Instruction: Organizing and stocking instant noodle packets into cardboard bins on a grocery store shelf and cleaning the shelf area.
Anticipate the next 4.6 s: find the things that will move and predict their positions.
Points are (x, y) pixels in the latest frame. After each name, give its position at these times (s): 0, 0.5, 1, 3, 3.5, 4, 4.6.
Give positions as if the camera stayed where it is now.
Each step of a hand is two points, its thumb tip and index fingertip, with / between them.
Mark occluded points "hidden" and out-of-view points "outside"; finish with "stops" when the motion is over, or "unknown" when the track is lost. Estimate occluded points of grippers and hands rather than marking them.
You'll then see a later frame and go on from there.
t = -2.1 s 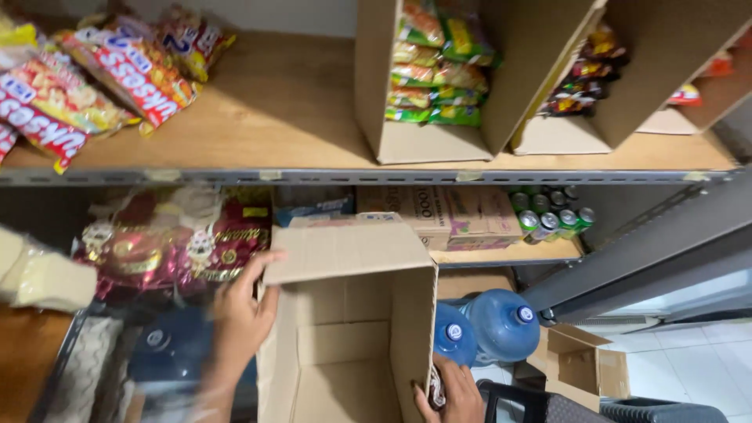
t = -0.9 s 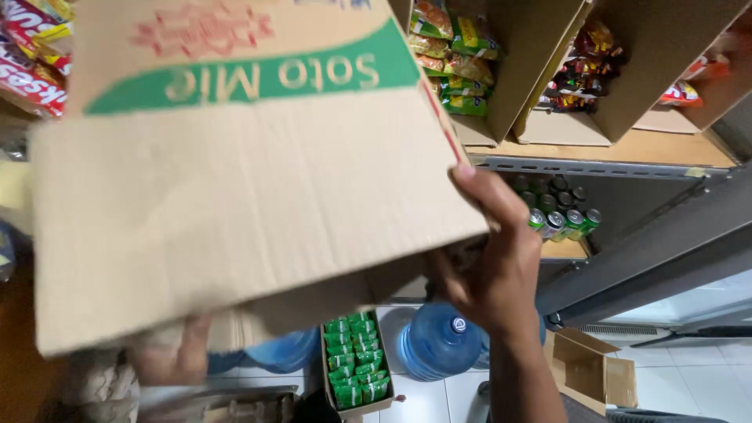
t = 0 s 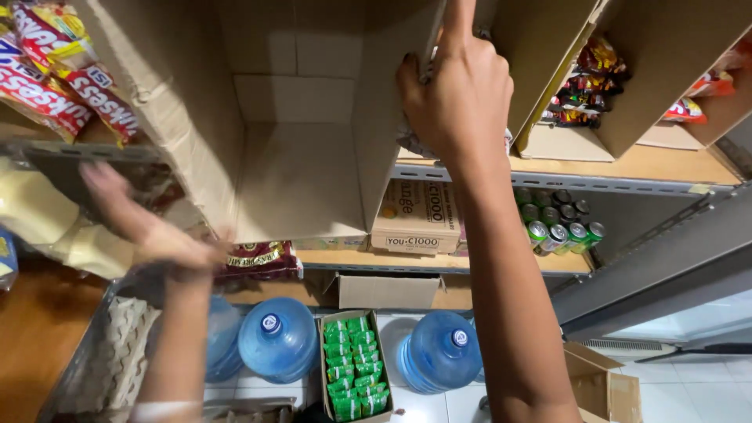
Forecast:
Soto Mie cardboard box: (288, 112) (268, 105) (279, 87) hidden hidden (321, 146) (296, 41)
checkered cleaning cloth: (411, 132) (414, 92) (396, 63) (389, 322) (391, 328) (409, 323) (354, 303)
left hand: (246, 214)/(163, 171) (276, 213)/(296, 190) (278, 180)/(304, 164) unknown
right hand: (408, 61)/outside (400, 24)/outside (354, 18)/outside (396, 301)/(403, 298) (407, 304)/(409, 301) (431, 308)/(407, 303) (382, 292)/(360, 283)

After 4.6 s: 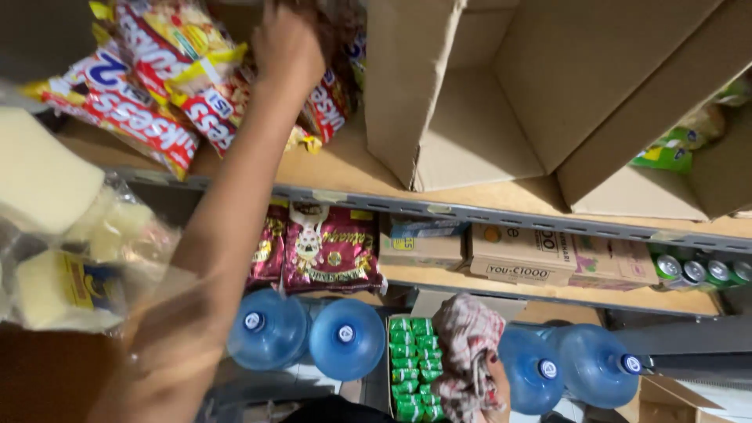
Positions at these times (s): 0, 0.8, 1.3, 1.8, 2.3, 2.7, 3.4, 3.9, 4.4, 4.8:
checkered cleaning cloth: (468, 352) (454, 347) (507, 304) (539, 282) (516, 327) (566, 317) (490, 361) (528, 356) (546, 331) (633, 344)
orange Sukses's fried noodle packet: (323, 100) (315, 27) (344, 222) (441, 280) (471, 293) (473, 291) (532, 279) (511, 277) (557, 301) (539, 339)
left hand: (319, 30)/(305, 3) (311, 25)/outside (311, 282)/(278, 235) (448, 320)/(422, 266) (469, 345)/(461, 291) (473, 336)/(453, 285) (465, 280)/(509, 284) (474, 318)/(486, 301) (500, 342)/(506, 303) (503, 319)/(517, 295)
right hand: (503, 348)/(474, 330) (473, 341)/(456, 333) (504, 315)/(548, 296) (499, 304)/(543, 288) (501, 337)/(533, 323) (531, 327)/(577, 328) (477, 387)/(507, 375) (530, 380)/(552, 375) (531, 348)/(563, 337) (645, 347)/(659, 332)

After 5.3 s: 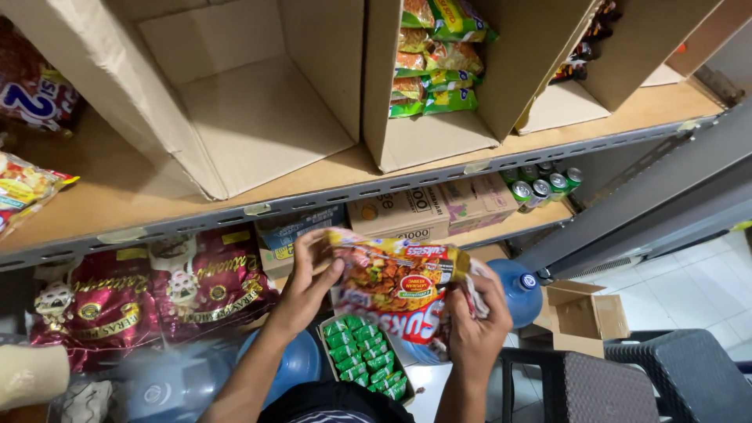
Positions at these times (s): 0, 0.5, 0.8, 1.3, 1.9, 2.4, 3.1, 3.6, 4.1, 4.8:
checkered cleaning cloth: (472, 300) (341, 333) (409, 260) (402, 266) (412, 306) (421, 322) (430, 278) (432, 300) (435, 276) (384, 349)
orange Sukses's fried noodle packet: (394, 288) (363, 266) (353, 284) (365, 301) (362, 298) (388, 291) (351, 283) (373, 260) (370, 303) (367, 284)
left hand: (338, 266)/(335, 239) (330, 263)/(368, 262) (336, 280)/(351, 255) (366, 292)/(357, 244) (338, 306)/(354, 260) (384, 356)/(389, 276) (318, 290)/(345, 262) (323, 249)/(339, 236) (361, 287)/(364, 252) (353, 271)/(350, 239)
right hand: (451, 293)/(456, 281) (335, 358)/(335, 344) (387, 292)/(411, 269) (389, 299)/(391, 271) (403, 310)/(420, 295) (409, 324)/(430, 314) (407, 308)/(421, 293) (404, 317)/(439, 294) (410, 294)/(426, 279) (377, 373)/(389, 360)

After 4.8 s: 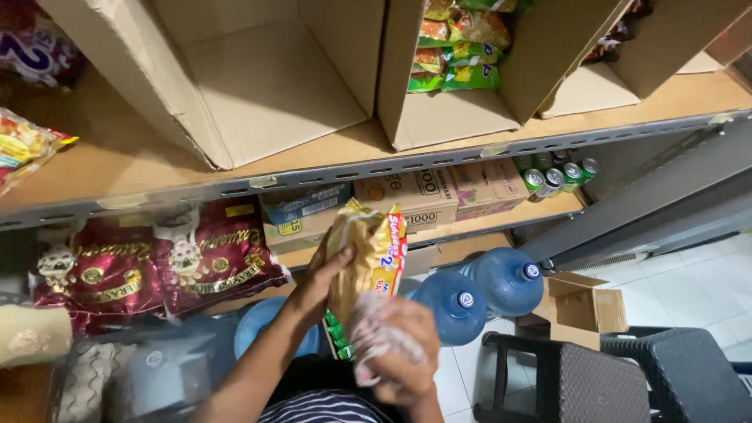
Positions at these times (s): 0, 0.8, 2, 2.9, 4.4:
checkered cleaning cloth: (382, 335) (374, 288) (197, 368) (221, 323) (332, 175)
orange Sukses's fried noodle packet: (367, 268) (328, 285) (180, 301) (218, 304) (275, 78)
left hand: (353, 254)/(351, 221) (292, 285)/(318, 250) (115, 332)/(160, 289) (202, 338)/(189, 285) (298, 91)/(237, 47)
right hand: (373, 359)/(386, 346) (349, 301)/(375, 295) (204, 383)/(189, 377) (220, 349)/(209, 333) (324, 190)/(332, 143)

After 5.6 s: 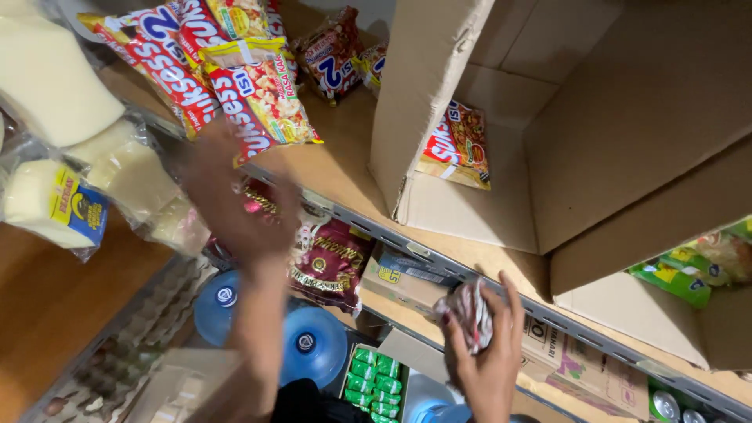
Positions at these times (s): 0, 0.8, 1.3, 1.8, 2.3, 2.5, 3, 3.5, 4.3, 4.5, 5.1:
checkered cleaning cloth: (468, 311) (422, 335) (318, 386) (343, 386) (381, 367) (451, 334) (436, 330) (356, 348) (346, 328) (337, 337) (391, 312)
yellow Sukses's curry noodle packet: (235, 21) (228, 19) (343, 303) (351, 319) (356, 316) (361, 330) (361, 333) (341, 293) (335, 307) (346, 300) (352, 308)
left hand: (299, 163)/(257, 142) (235, 54)/outside (284, 321)/(327, 306) (327, 332)/(339, 295) (344, 361)/(353, 318) (342, 375)/(360, 352) (312, 343)/(345, 288) (327, 337)/(328, 273) (338, 356)/(323, 282) (342, 351)/(332, 282) (342, 325)/(336, 286)
right hand: (451, 317)/(482, 288) (407, 339)/(431, 306) (331, 384)/(341, 381) (346, 389)/(357, 370) (384, 371)/(395, 358) (440, 343)/(464, 322) (417, 349)/(437, 321) (351, 360)/(360, 339) (342, 338)/(350, 311) (334, 363)/(329, 335) (372, 330)/(383, 299)

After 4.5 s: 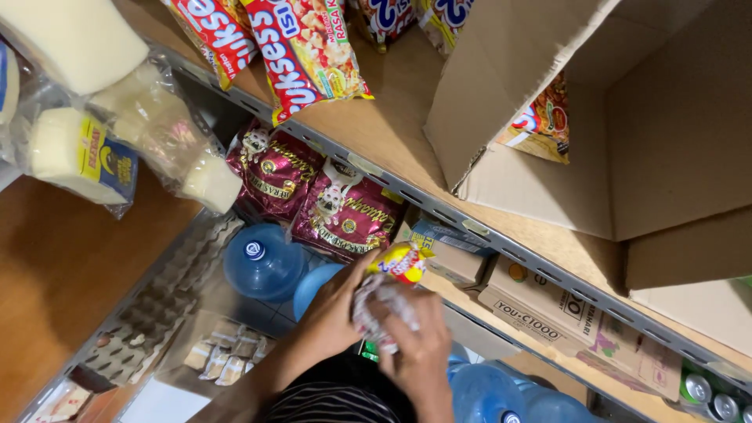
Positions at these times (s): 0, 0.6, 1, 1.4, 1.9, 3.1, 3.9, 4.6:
checkered cleaning cloth: (382, 308) (447, 289) (360, 317) (366, 315) (388, 335) (392, 345) (411, 350) (423, 334)
yellow Sukses's curry noodle packet: (394, 270) (399, 279) (354, 239) (337, 237) (351, 244) (401, 274) (366, 311) (371, 311)
left hand: (383, 318)/(374, 247) (385, 294)/(376, 251) (313, 250)/(351, 241) (292, 254)/(328, 232) (321, 275)/(338, 248) (359, 295)/(363, 251) (351, 271)/(374, 259) (356, 305)/(383, 264)
right hand: (378, 333)/(375, 306) (423, 306)/(440, 275) (356, 338)/(347, 312) (362, 339)/(354, 311) (384, 333)/(384, 323) (379, 356)/(384, 332) (385, 355)/(408, 336) (393, 350)/(408, 326)

